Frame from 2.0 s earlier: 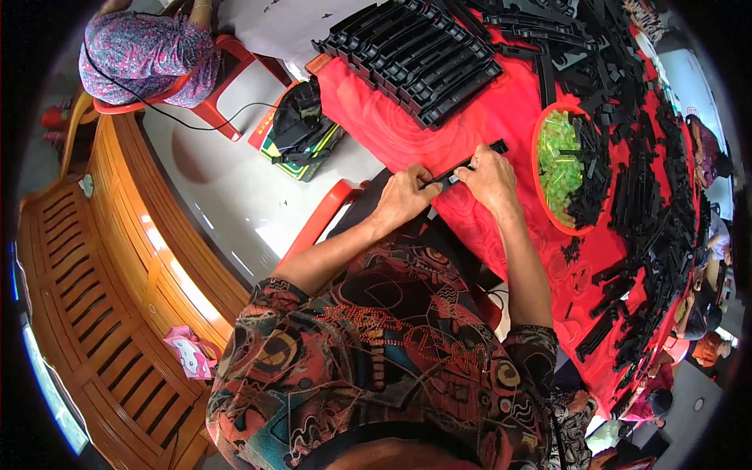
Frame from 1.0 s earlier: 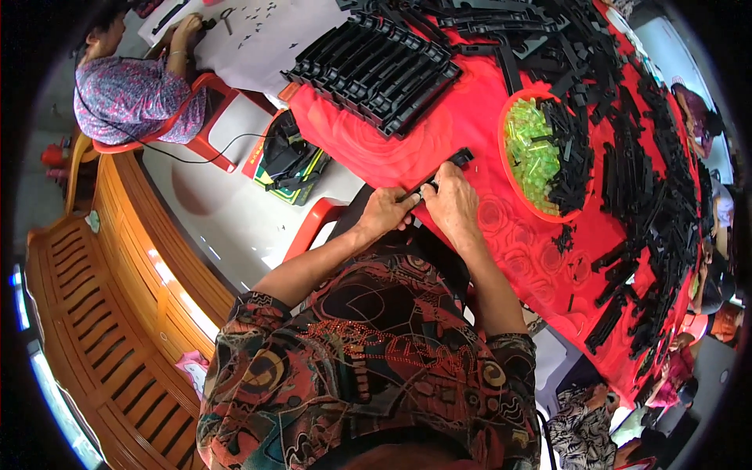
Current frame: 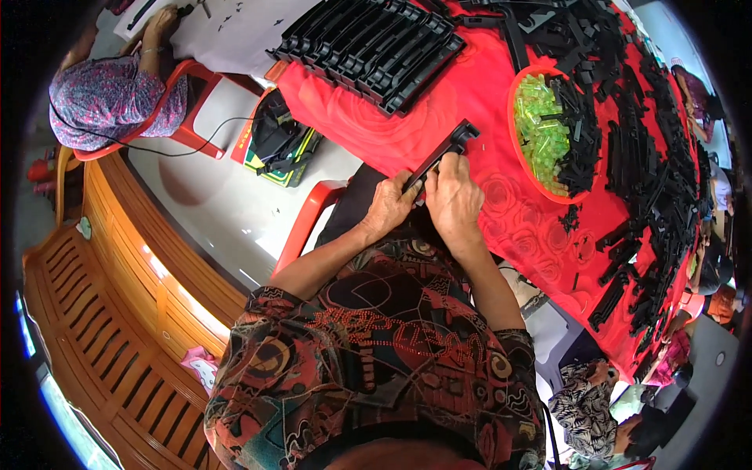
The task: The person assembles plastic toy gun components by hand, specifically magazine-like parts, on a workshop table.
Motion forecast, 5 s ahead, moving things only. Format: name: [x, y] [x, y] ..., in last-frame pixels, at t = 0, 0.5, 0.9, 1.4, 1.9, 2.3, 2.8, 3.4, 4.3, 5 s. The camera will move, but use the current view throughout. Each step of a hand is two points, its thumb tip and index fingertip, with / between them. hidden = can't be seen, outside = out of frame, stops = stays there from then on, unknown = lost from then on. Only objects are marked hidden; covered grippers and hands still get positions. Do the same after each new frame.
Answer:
left hand: [419, 184]/[415, 187] [424, 182]/[420, 192] stops
right hand: [431, 174]/[445, 168] [438, 167]/[449, 159] [434, 171]/[444, 164] [434, 174]/[443, 168] [432, 179]/[436, 175] [440, 169]/[452, 164] [441, 163]/[451, 155] [442, 164]/[454, 155] [435, 168]/[447, 156] [439, 171]/[449, 161]

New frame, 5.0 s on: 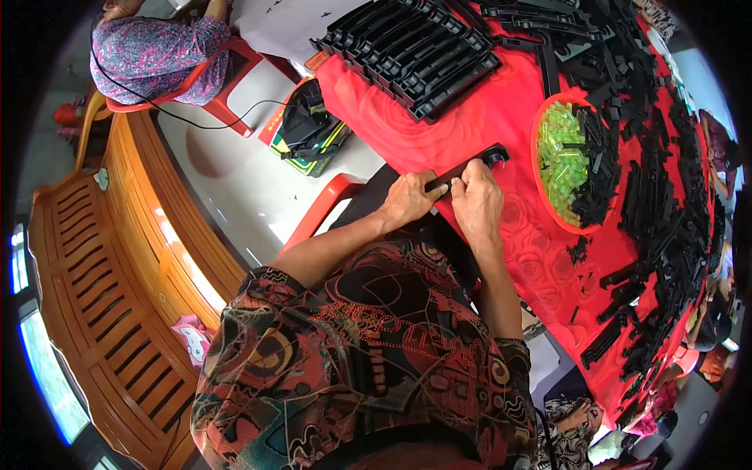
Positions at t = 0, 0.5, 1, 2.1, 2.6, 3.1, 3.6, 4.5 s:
right hand: [457, 181]/[469, 173] [459, 176]/[472, 173] [461, 174]/[472, 171] [463, 174]/[475, 176] [462, 175]/[473, 172] [473, 190]/[461, 175] [468, 193]/[453, 179] [475, 178]/[475, 170]

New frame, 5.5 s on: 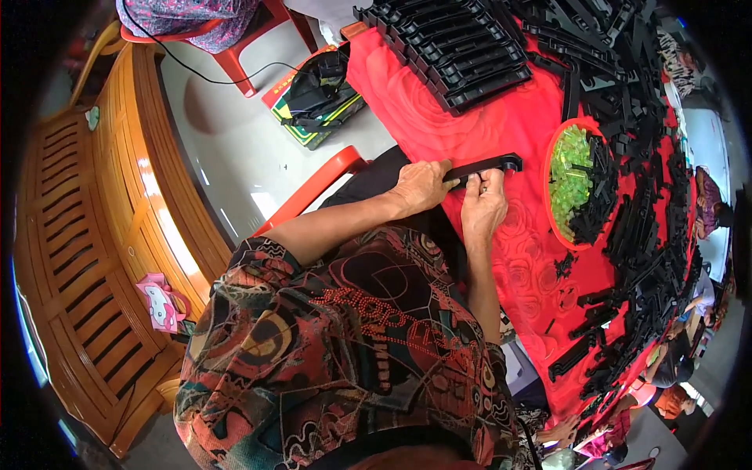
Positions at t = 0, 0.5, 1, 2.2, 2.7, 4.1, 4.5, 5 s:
small thin metal tool: hidden hidden hidden [505, 194] [474, 175] [489, 192] [483, 196] [483, 190]
left hand: [457, 182]/[444, 172] [453, 186]/[438, 178] [455, 187]/[442, 179] [460, 181]/[447, 183] [464, 175]/[446, 189] [456, 179]/[449, 189] [454, 183]/[450, 192] [455, 184]/[438, 185]
right hand: [473, 176]/[482, 176] [467, 179]/[480, 177] [470, 179]/[481, 182] [551, 177]/[535, 161] [510, 156]/[500, 142] [532, 181]/[526, 169] [525, 184]/[518, 175] unknown

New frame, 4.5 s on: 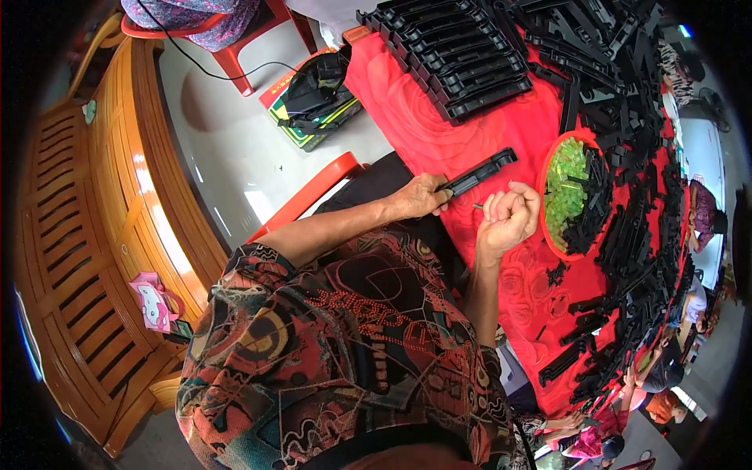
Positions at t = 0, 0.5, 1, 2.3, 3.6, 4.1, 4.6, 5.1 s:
long black plastic toy gun part: [474, 176] [470, 185] [469, 186] [461, 189] [471, 186] [468, 186] stops
small thin metal tool: [479, 207] [479, 201] [479, 195] hidden [478, 192] [470, 194] stops
left hand: [450, 192]/[446, 200] [451, 193]/[434, 193] [443, 194]/[432, 189] [449, 196]/[430, 207] [458, 193]/[438, 206] stops

